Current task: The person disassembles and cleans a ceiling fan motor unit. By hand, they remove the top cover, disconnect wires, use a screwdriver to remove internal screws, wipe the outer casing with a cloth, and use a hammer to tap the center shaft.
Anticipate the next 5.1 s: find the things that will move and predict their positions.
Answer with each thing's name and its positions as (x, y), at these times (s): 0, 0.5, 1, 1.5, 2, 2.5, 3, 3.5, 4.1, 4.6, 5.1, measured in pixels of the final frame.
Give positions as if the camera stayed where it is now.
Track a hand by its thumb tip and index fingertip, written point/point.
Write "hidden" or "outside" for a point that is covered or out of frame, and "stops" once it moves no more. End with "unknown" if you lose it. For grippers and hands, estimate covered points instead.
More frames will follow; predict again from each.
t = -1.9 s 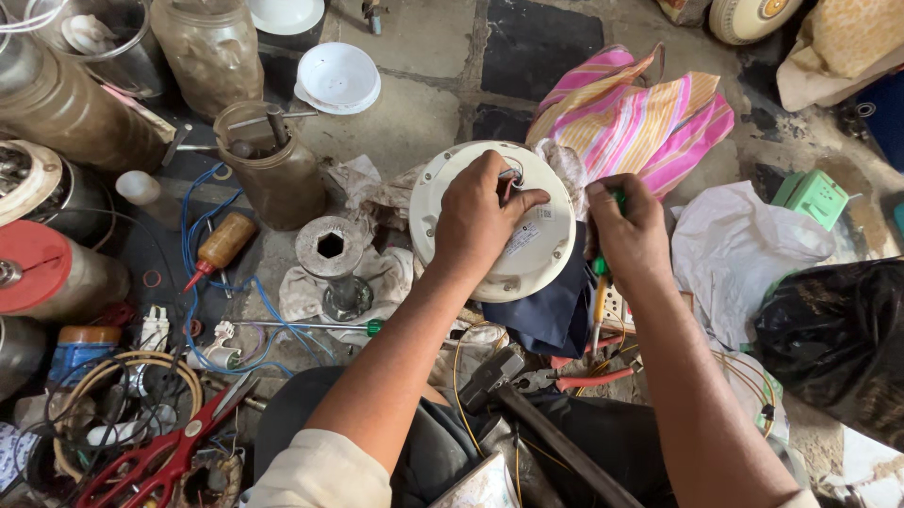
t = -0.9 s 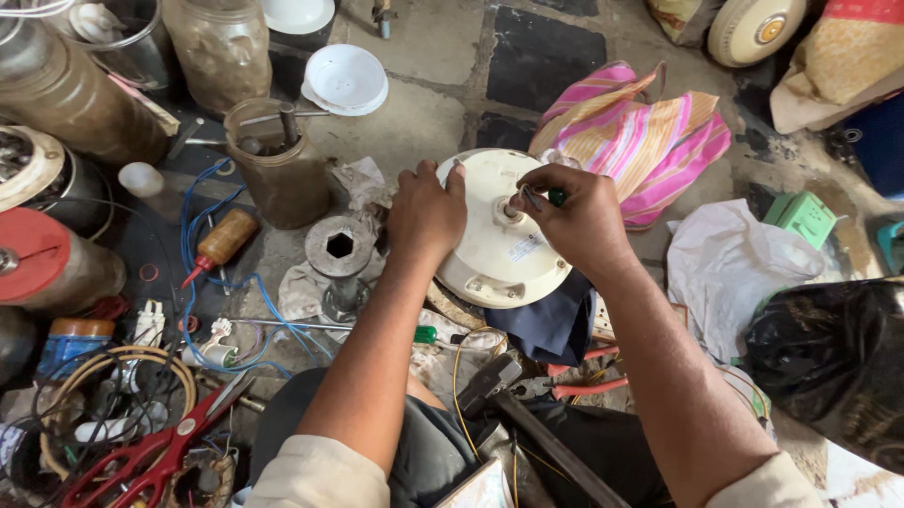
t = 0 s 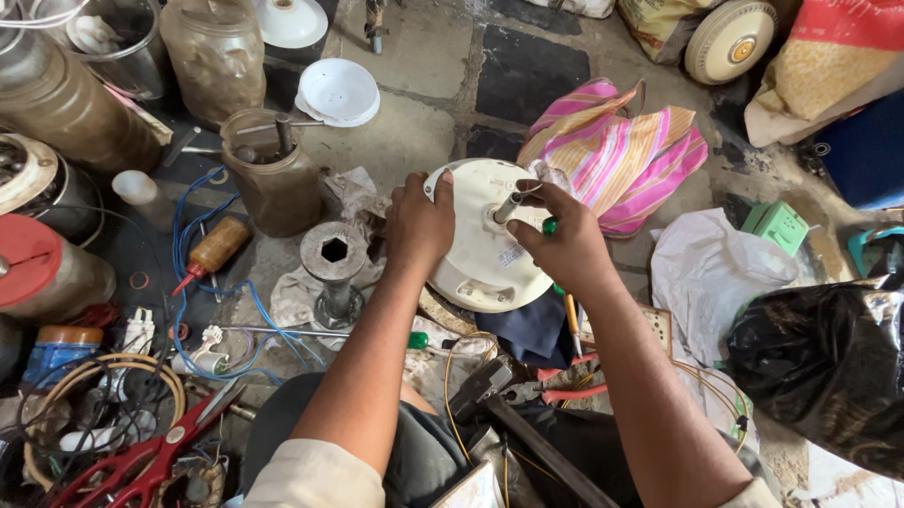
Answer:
green-handled screwdriver with yellow-sleeved shaft: (559, 282) (568, 261) (574, 243) (585, 378) (641, 232) (624, 232) (622, 232) (610, 238) (623, 240) (621, 245) (657, 227)
left hand: (446, 177)/(424, 177) (447, 176)/(424, 177) (449, 218)/(400, 214) (441, 201)/(407, 190) (453, 184)/(418, 189) (456, 186)/(417, 188) (456, 186)/(417, 188) (459, 186)/(421, 188) (471, 193)/(433, 172) (470, 192)/(436, 172) (432, 198)/(397, 195)
right hand: (508, 224)/(518, 189) (500, 206)/(516, 204) (537, 227)/(558, 210) (541, 298)/(550, 277) (668, 209)/(684, 190) (642, 222)/(649, 199) (646, 225)/(654, 202) (613, 230)/(628, 195) (630, 248)/(643, 230) (642, 257)/(640, 231) (675, 248)/(689, 223)

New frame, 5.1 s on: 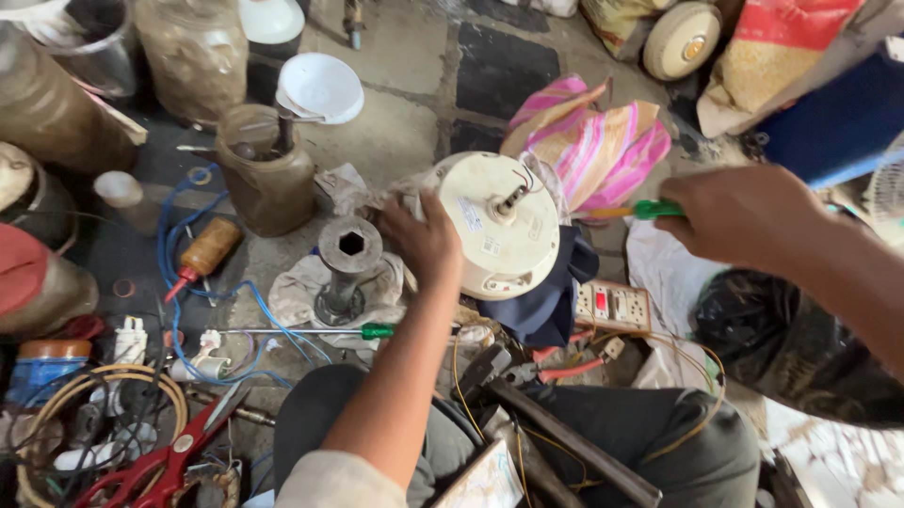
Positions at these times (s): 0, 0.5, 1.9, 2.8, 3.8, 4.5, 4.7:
green-handled screwdriver with yellow-sleeved shaft: (646, 210) (585, 237) (550, 285) (624, 205) (618, 192) (611, 198) (607, 202)
left hand: (440, 191)/(402, 190) (458, 167)/(442, 154) (512, 206)/(448, 143) (513, 210)/(451, 148) stops
right hand: (663, 228)/(673, 206) (562, 254)/(564, 241) (553, 306)/(558, 276) (642, 203)/(658, 172) (636, 193)/(641, 171) (630, 205)/(623, 177) (647, 204)/(610, 184)

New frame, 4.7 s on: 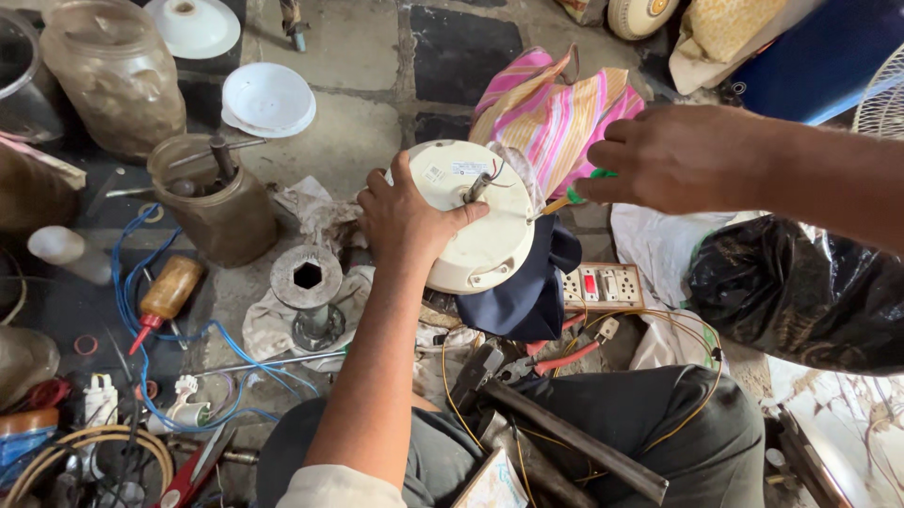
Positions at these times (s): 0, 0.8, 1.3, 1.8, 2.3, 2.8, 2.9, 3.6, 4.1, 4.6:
left hand: (483, 215)/(402, 154) (486, 215)/(406, 152) (485, 217)/(402, 154) (483, 217)/(401, 153) (480, 216)/(399, 152) (482, 220)/(402, 157) (480, 221)/(400, 157) (481, 216)/(413, 157) (491, 197)/(475, 180) (500, 200)/(463, 186)
right hand: (623, 188)/(580, 172) (596, 178)/(609, 168) (625, 187)/(601, 171) (637, 176)/(579, 164) (605, 197)/(592, 154) (597, 182)/(614, 179) (594, 183)/(611, 166) (618, 205)/(616, 174) (615, 214)/(596, 181) (616, 211)/(596, 179)

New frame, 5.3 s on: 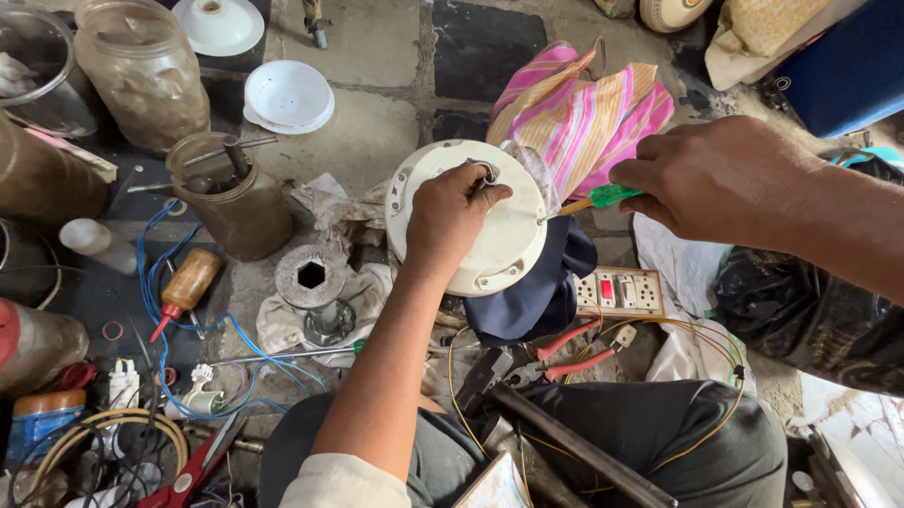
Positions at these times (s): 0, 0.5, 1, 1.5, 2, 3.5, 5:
green-handled screwdriver with yellow-sleeved shaft: (603, 198) (600, 199) (599, 199) (604, 193) (599, 193) (562, 180) (579, 208)
left hand: (510, 191)/(489, 175) (514, 189)/(485, 177) (513, 189)/(485, 177) (502, 201)/(429, 138) (502, 203)/(425, 141) (512, 187)/(496, 164) (440, 171)/(384, 159)
right hand: (633, 211)/(618, 179) (631, 216)/(621, 183) (630, 217)/(617, 181) (621, 192)/(640, 181) (635, 207)/(604, 178) (535, 200)/(542, 180) (556, 222)/(559, 211)

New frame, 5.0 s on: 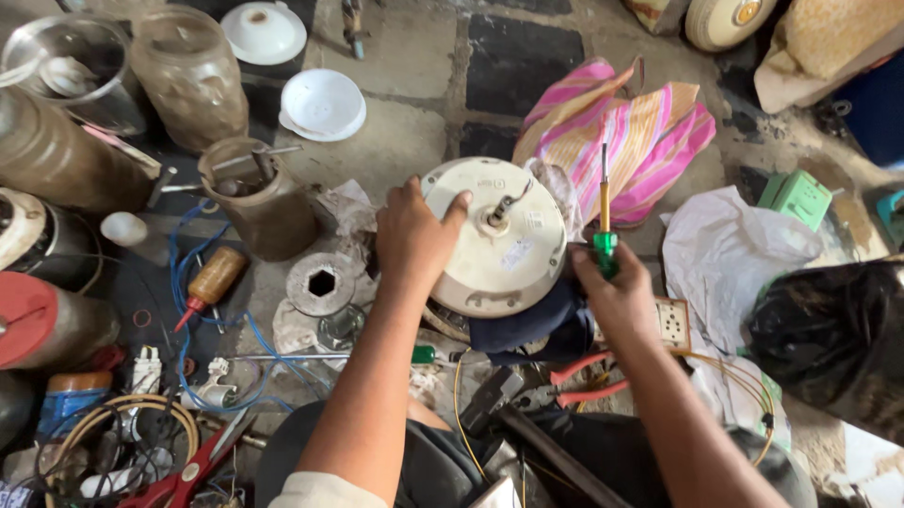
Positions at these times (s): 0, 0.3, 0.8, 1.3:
green-handled screwdriver with yellow-sleeved shaft: (605, 243) (652, 255) (668, 256) (657, 268)
left hand: (467, 200)/(415, 185) (466, 206)/(416, 186) (533, 218)/(506, 201) (527, 218)/(516, 198)
right hand: (580, 255)/(583, 244) (663, 286)/(672, 252) (705, 268)/(745, 236) (690, 280)/(725, 229)

